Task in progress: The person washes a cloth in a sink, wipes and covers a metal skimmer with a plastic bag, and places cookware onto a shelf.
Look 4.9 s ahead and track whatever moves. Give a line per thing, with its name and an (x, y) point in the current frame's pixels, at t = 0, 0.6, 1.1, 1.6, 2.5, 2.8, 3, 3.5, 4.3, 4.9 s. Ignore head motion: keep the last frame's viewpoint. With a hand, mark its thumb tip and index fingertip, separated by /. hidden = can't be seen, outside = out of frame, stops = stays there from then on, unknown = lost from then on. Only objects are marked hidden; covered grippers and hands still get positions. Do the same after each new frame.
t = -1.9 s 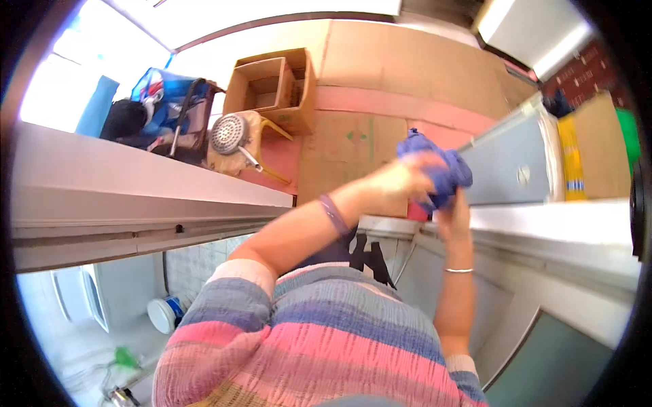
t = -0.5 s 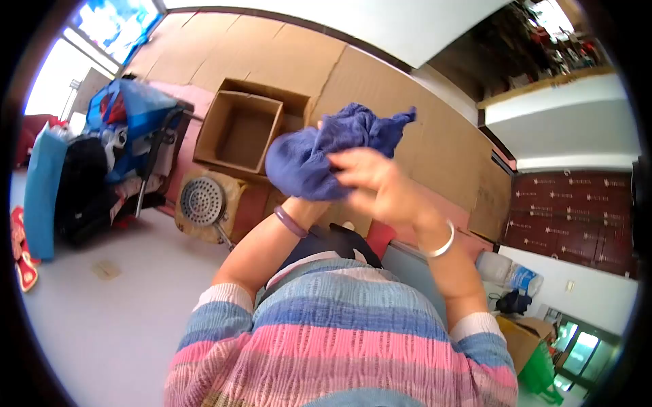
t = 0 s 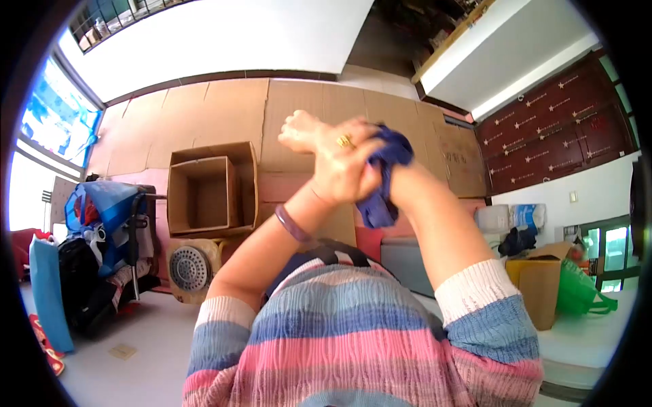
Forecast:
blue cloth: (385, 173) (298, 156) (318, 131) (244, 141) (281, 199) (267, 182) (265, 202) (274, 199) (312, 207) (410, 146)
bare shiny steel skimmer: (189, 269) (189, 269) (189, 269) (189, 269) (189, 269) (189, 269) (189, 269) (189, 269) (183, 264) (315, 75)
left hand: (368, 158)/(374, 138) (317, 132)/(310, 108) (318, 88)/(315, 56) (255, 99)/(272, 84) (275, 187)/(273, 178) (130, 286)/(121, 292) (122, 331)/(121, 343) (147, 297)/(146, 301) (204, 282)/(202, 289) (321, 106)/(325, 110)
right hand: (302, 147)/(300, 145) (271, 108)/(278, 84) (350, 107)/(323, 94) (261, 168)/(253, 146) (282, 174)/(274, 162) (277, 165)/(268, 161) (267, 184)/(257, 181) (280, 183)/(277, 182) (328, 190)/(324, 190) (424, 144)/(417, 143)

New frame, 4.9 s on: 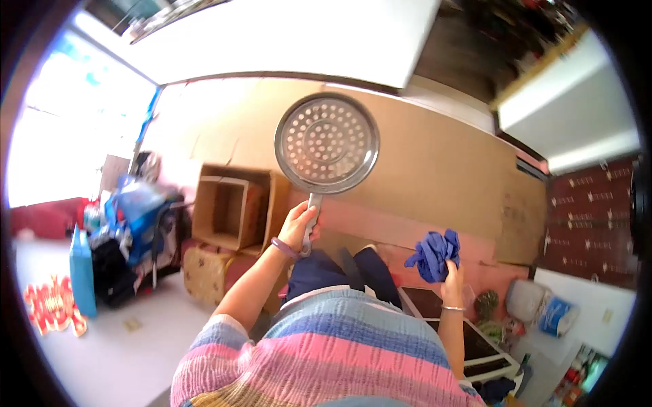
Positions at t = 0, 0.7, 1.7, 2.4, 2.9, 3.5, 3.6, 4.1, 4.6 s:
blue cloth: (435, 254) (524, 136) (517, 35) outside outside outside outside outside outside
bare shiny steel skimmer: (327, 142) (531, 55) outside outside outside outside outside hidden hidden
left hand: (316, 207)/(321, 211) (512, 69)/(516, 80) (495, 4)/(496, 7) outside outside outside outside outside outside
right hand: (452, 260)/(447, 251) (540, 142)/(534, 137) (520, 33)/(516, 34) outside outside outside outside unknown

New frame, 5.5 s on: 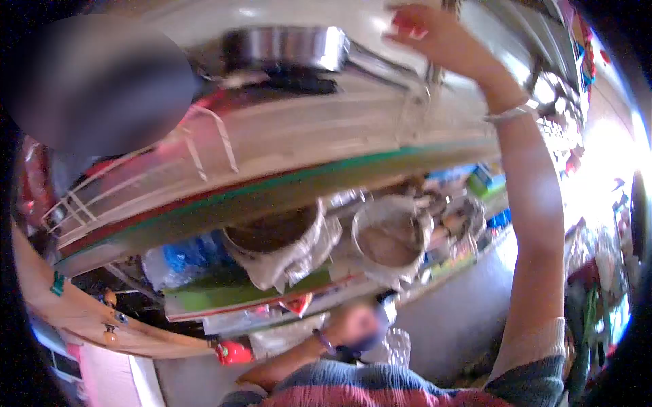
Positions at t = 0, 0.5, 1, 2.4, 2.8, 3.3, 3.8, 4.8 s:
blue cloth: (367, 334) (405, 347) (392, 370) (398, 326) (440, 284) (445, 252) (440, 276) (414, 342)
skimmer in dusty brownish plastic: (390, 236) (390, 236) (390, 236) (390, 225) (388, 241) (386, 253) (405, 237) (400, 230)
skimmer in clear whitish plastic bag: hidden hidden hidden hidden hidden hidden (383, 275) (357, 274)
left hand: (377, 329)/(371, 325) (404, 344)/(407, 330) (391, 353)/(401, 351) (404, 323)/(405, 301) (436, 261)/(438, 252) (428, 247)/(445, 243) (433, 252)/(438, 251) (418, 320)/(419, 315)
right hand: (396, 46)/(398, 25) (403, 361)/(417, 333) (451, 329)/(451, 319) (441, 228)/(438, 218) (443, 252)/(441, 241) (437, 275)/(437, 260) (462, 249)/(457, 236) (445, 244)/(440, 232)

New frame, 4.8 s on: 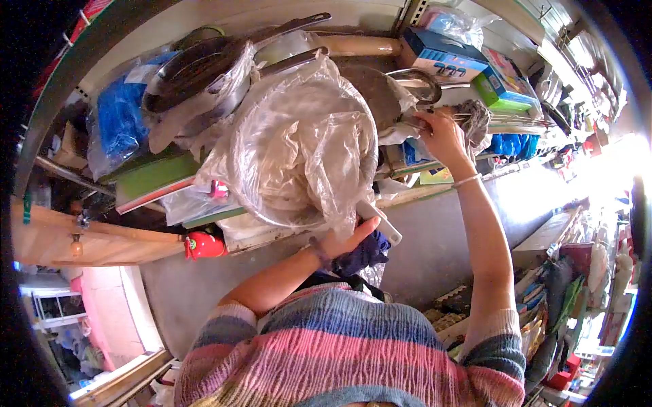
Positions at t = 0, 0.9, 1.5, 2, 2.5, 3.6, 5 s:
blue cloth: (364, 252) (380, 266) (408, 289) (423, 289) (416, 291) (419, 298) (462, 304)
skimmer in dusty brownish plastic: (367, 100) (395, 122) (420, 145) stops
skimmer in clear whitish plastic bag: (301, 148) (382, 145) (462, 183) (483, 192) (497, 205) (529, 241) (557, 235)
left hand: (373, 223)/(377, 218) (405, 240)/(399, 234) (442, 280)/(441, 277) (457, 281)/(454, 280) (451, 282)/(447, 273) (458, 289)/(446, 277) (494, 275)/(493, 265)
right hand: (429, 132)/(423, 115) (486, 227)/(488, 221) (464, 272)/(465, 258) (487, 289)/(485, 285) (489, 285)/(494, 282) (483, 299)/(487, 284) (496, 308)/(522, 297)

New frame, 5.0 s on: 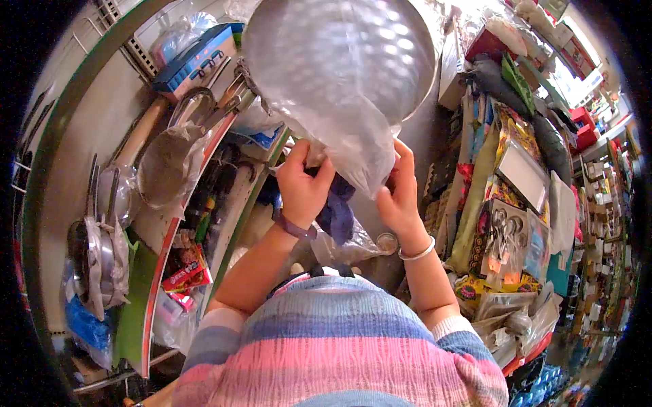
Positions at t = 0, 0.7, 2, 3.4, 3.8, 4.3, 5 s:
blue cloth: (334, 211) (323, 202) (335, 184) (440, 193) (446, 206) (558, 231) (503, 252)
skimmer in clear whitish plastic bag: (339, 56) (344, 55) (225, 99) (346, 135) (363, 151) (400, 162) (417, 177)
left hand: (331, 157)/(320, 152) (313, 156)/(310, 158) (327, 127)/(337, 123) (331, 210)/(333, 205) (338, 217)/(340, 211) (365, 220)/(364, 218) (377, 227)/(376, 228)
right hand: (377, 176)/(389, 137) (369, 156)/(388, 148) (342, 206)/(351, 182) (467, 196)/(465, 182) (483, 210)/(489, 198) (566, 238)/(574, 239) (465, 259)/(475, 252)

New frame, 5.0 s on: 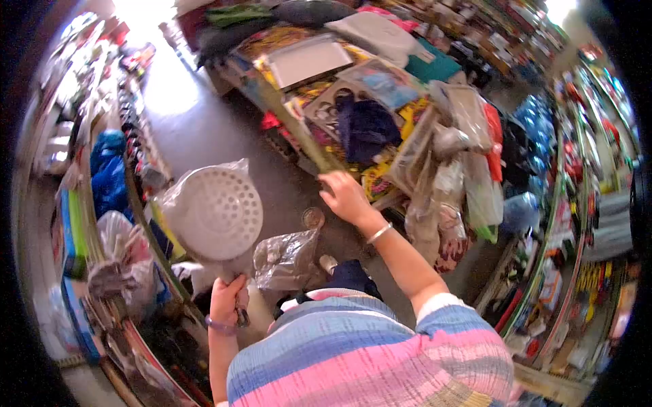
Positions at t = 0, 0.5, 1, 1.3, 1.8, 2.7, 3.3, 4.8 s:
skimmer in clear whitish plastic bag: (214, 214) (195, 304) (228, 343) (230, 357) (226, 358) (135, 300) (152, 286) (180, 283)
grey rag: (109, 280) (109, 280) (109, 280) (109, 280) (96, 278) (178, 337) (118, 297) (143, 285)
left hand: (242, 276)/(242, 277) (234, 338)/(235, 335) (269, 369)/(266, 367) (273, 375)/(271, 373) (267, 376)/(266, 373) (199, 342)/(191, 329) (214, 331)/(208, 316) (229, 332)/(226, 317)
right hand: (324, 193)/(324, 176) (302, 243)/(297, 232) (258, 267)/(249, 262) (144, 286)/(138, 279) (83, 263)/(81, 259) (142, 324)/(137, 325) (149, 302)/(130, 309) (130, 286)/(121, 284)

